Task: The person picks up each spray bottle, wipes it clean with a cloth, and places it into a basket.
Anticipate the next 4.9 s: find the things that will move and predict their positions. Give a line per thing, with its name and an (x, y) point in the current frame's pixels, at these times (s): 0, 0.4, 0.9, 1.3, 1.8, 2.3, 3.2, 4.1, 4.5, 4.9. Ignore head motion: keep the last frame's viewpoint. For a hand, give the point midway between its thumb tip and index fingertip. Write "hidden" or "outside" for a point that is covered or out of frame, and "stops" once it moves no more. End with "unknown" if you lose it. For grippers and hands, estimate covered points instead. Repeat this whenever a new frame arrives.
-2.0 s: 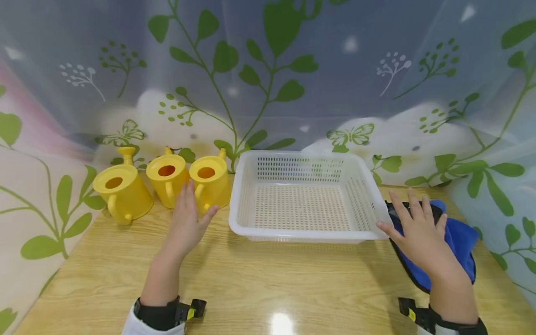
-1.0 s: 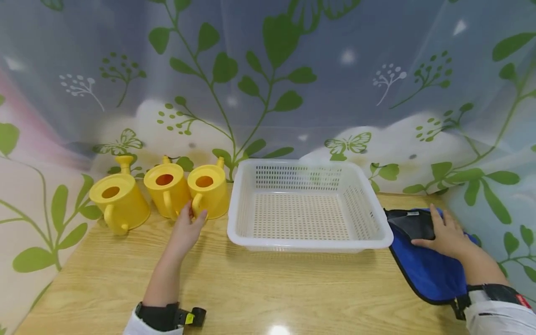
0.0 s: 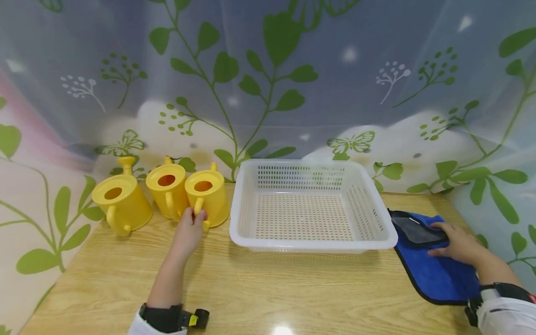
yellow plastic watering can: (208, 196) (203, 200) (198, 196) (193, 186) (223, 191) (292, 205) (302, 217) (288, 217) (290, 218) (287, 206)
blue and gray cloth: (433, 258) (436, 256) (450, 242) (453, 233) hidden (344, 231) (334, 224) (312, 217) (310, 219) (301, 224)
left hand: (207, 209) (198, 204) (192, 198) (186, 193) (198, 199) (262, 205) (276, 211) (271, 200) (275, 202) (269, 199)
right hand: (421, 236) (430, 230) (457, 209) (460, 201) (428, 193) (355, 202) (327, 198) (306, 208) (303, 208) (293, 224)

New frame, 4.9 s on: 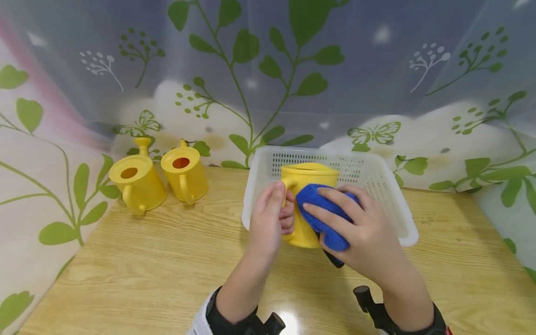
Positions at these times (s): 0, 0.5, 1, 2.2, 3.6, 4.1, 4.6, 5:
yellow plastic watering can: (305, 197) (300, 189) (308, 211) (310, 212) (315, 208) (307, 198) (310, 197) (315, 211)
blue and gray cloth: (325, 219) (320, 233) (342, 211) (344, 215) (352, 212) (340, 224) (340, 233) (352, 216)
right hand: (310, 217) (304, 238) (323, 207) (324, 208) (330, 198) (323, 220) (323, 227) (332, 203)

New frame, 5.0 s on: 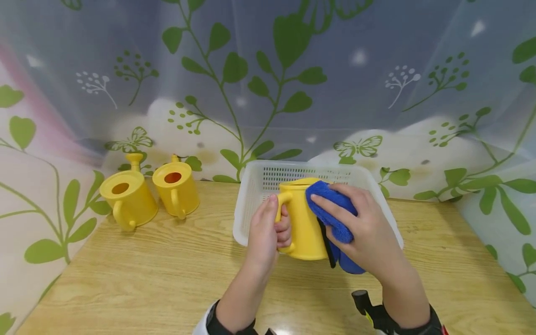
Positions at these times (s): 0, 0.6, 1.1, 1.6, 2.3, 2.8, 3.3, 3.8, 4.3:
yellow plastic watering can: (301, 220) (290, 206) (303, 218) (298, 212) (292, 209) (301, 216) (287, 205) (290, 208) (301, 215)
blue and gray cloth: (337, 223) (327, 248) (342, 225) (340, 230) (337, 233) (341, 221) (336, 238) (337, 233) (342, 224)
left hand: (279, 201) (260, 194) (276, 199) (269, 197) (260, 194) (271, 198) (254, 192) (259, 194) (270, 198)
right hand: (318, 211) (311, 245) (321, 212) (321, 220) (317, 224) (323, 204) (314, 233) (315, 219) (323, 208)

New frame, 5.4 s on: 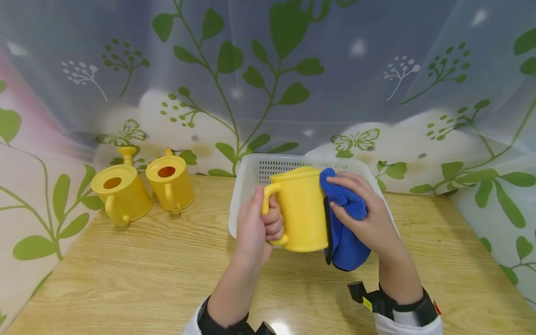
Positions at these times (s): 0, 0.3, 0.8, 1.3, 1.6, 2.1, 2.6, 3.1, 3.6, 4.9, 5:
yellow plastic watering can: (300, 209) (299, 209) (286, 199) (294, 204) (302, 209) (277, 193) (287, 197) (301, 206) stops
blue and gray cloth: (347, 221) (345, 221) (345, 234) (343, 225) (348, 222) (341, 235) (342, 229) (347, 216) (346, 210) (347, 215) (345, 217)
left hand: (265, 194) (263, 194) (246, 188) (258, 191) (267, 196) (234, 185) (244, 188) (261, 195) (255, 194) stops
right hand: (326, 195) (325, 198) (324, 223) (325, 195) (332, 185) (318, 212) (324, 199) (334, 181) (334, 180) (339, 181) (333, 185)

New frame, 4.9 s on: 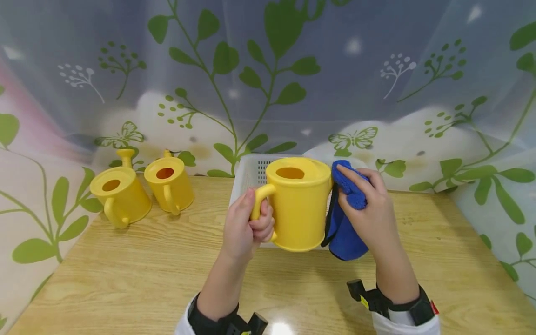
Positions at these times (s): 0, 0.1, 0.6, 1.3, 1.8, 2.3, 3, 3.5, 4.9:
yellow plastic watering can: (299, 204) (296, 202) (276, 188) (285, 190) (275, 189) (276, 183) (277, 188) (279, 191) (280, 192)
blue and gray cloth: (345, 214) (343, 216) (341, 235) (369, 210) (365, 211) (364, 212) (362, 213) (335, 198) (327, 202)
left hand: (257, 199) (254, 198) (235, 195) (283, 216) (286, 219) (288, 208) (286, 212) (290, 216) (296, 220)
right hand: (336, 180) (330, 184) (318, 201) (364, 174) (358, 176) (356, 177) (350, 181) (311, 195) (303, 206)

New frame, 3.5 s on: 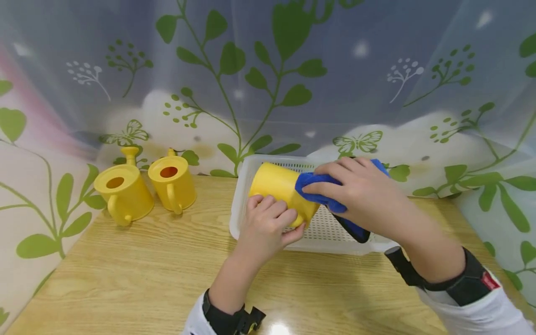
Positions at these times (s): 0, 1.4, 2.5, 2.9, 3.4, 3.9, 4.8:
yellow plastic watering can: (283, 193) (284, 194) (307, 216) (295, 207) (299, 205) (307, 215) (301, 208)
blue and gray cloth: (340, 201) (331, 204) (323, 196) (342, 207) (361, 213) (337, 201) (388, 222)
left hand: (294, 218) (299, 222) (307, 233) (304, 229) (304, 230) (309, 236) (303, 232)
right hand: (316, 197) (307, 208) (290, 190) (311, 206) (320, 201) (291, 188) (327, 202)

